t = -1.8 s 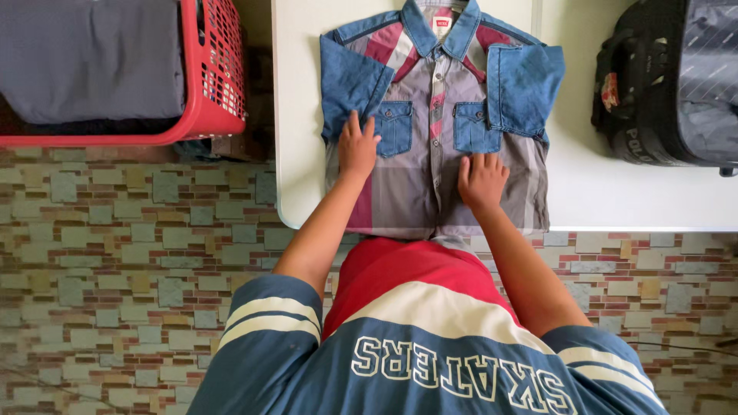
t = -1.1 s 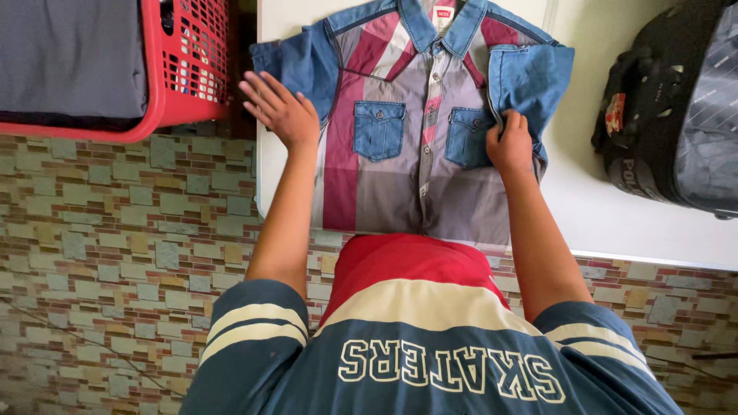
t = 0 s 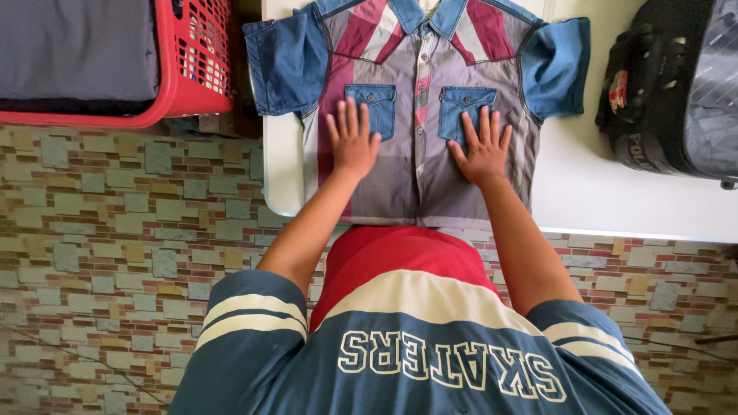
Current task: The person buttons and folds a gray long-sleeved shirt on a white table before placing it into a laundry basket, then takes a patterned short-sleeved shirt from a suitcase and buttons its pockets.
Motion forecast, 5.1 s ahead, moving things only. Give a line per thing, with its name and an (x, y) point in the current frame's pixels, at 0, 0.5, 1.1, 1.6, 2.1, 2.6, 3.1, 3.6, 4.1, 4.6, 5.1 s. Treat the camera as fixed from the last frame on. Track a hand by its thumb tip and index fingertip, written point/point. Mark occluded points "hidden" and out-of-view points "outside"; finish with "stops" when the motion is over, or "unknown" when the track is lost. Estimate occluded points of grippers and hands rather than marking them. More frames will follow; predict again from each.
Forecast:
patterned short-sleeved shirt with denim pockets: (421, 108) (430, 108) (424, 108) (405, 108) (402, 111) (414, 100) (420, 102) (414, 99) (408, 112) (412, 117) (411, 123)
left hand: (385, 139)/(368, 105) (411, 178)/(409, 132) (407, 168)/(401, 122) (416, 163)/(381, 123) (401, 183)/(368, 137) (402, 167)/(381, 110) (405, 164)/(389, 105) (403, 169)/(386, 123) (407, 190)/(387, 151) (455, 111)/(445, 122) (454, 115)/(453, 123)
right hand: (451, 143)/(467, 112) (456, 142)/(482, 114) (452, 161)/(470, 129) (446, 163)/(454, 134) (450, 146)/(474, 108) (456, 143)/(486, 111) (457, 144)/(489, 120) (460, 131)/(483, 102) (459, 100)/(462, 103) (465, 114)/(463, 115) (465, 120)/(462, 121)

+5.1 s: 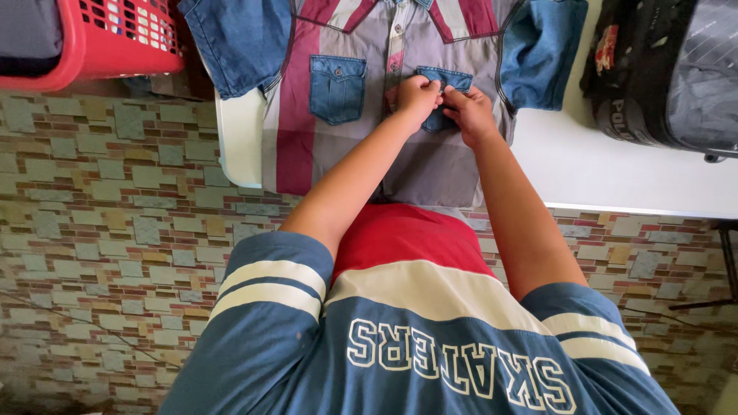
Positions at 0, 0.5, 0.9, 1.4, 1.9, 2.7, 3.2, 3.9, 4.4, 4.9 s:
right hand: (450, 87)/(447, 88) (442, 89)/(439, 90) (445, 88)/(442, 90) (454, 91)/(445, 96) (451, 97)/(463, 91) (451, 93)/(453, 97) (450, 92)/(458, 87) (445, 95)/(451, 98) (452, 94)/(449, 95) (453, 102)/(464, 80)

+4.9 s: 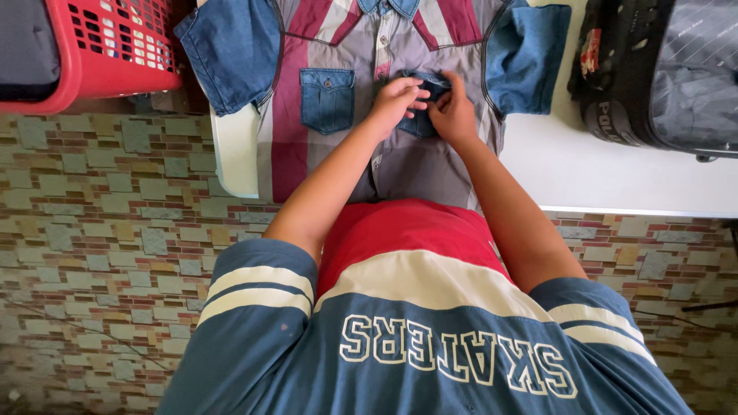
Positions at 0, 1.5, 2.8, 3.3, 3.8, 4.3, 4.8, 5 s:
patterned short-sleeved shirt with denim pockets: (379, 99) (347, 91) (350, 94) (354, 94) (349, 93) (356, 94) stops
left hand: (415, 89)/(420, 86) (328, 76)/(321, 72) (333, 69)/(332, 79) (337, 77)/(338, 83) (334, 78)/(326, 80) (337, 76)/(339, 81) stops
right hand: (433, 103)/(442, 81) (419, 99)/(437, 67) (345, 75)/(346, 78) (342, 77)/(346, 82) (338, 77)/(339, 81) (337, 70)/(344, 82) stops

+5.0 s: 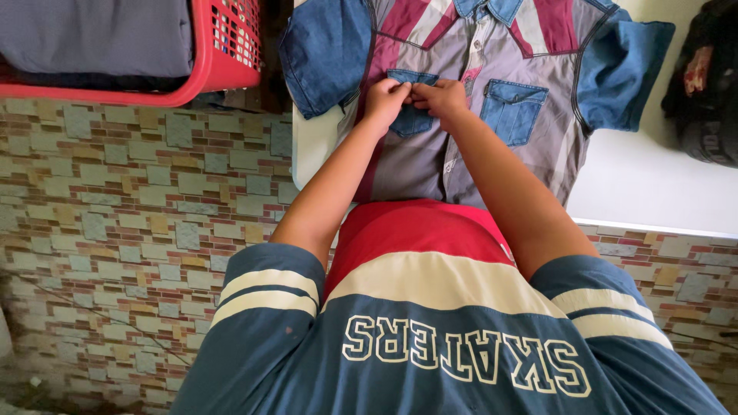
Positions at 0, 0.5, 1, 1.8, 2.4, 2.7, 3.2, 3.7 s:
patterned short-sleeved shirt with denim pockets: (459, 106) (460, 102) (457, 103) (459, 102) (482, 107) (486, 96) stops
left hand: (409, 85)/(409, 92) (408, 89)/(405, 89) (411, 82)/(408, 88) (410, 82)/(399, 84) (428, 125)/(424, 87) (443, 149)/(430, 128) (499, 112)/(506, 57) (539, 108)/(539, 39)
right hand: (415, 85)/(421, 95) (415, 83)/(417, 89) (424, 82)/(421, 88) (416, 82)/(423, 91) (476, 128)/(485, 104) (488, 152)/(496, 123) (548, 111)/(575, 51) (549, 105)/(574, 45)

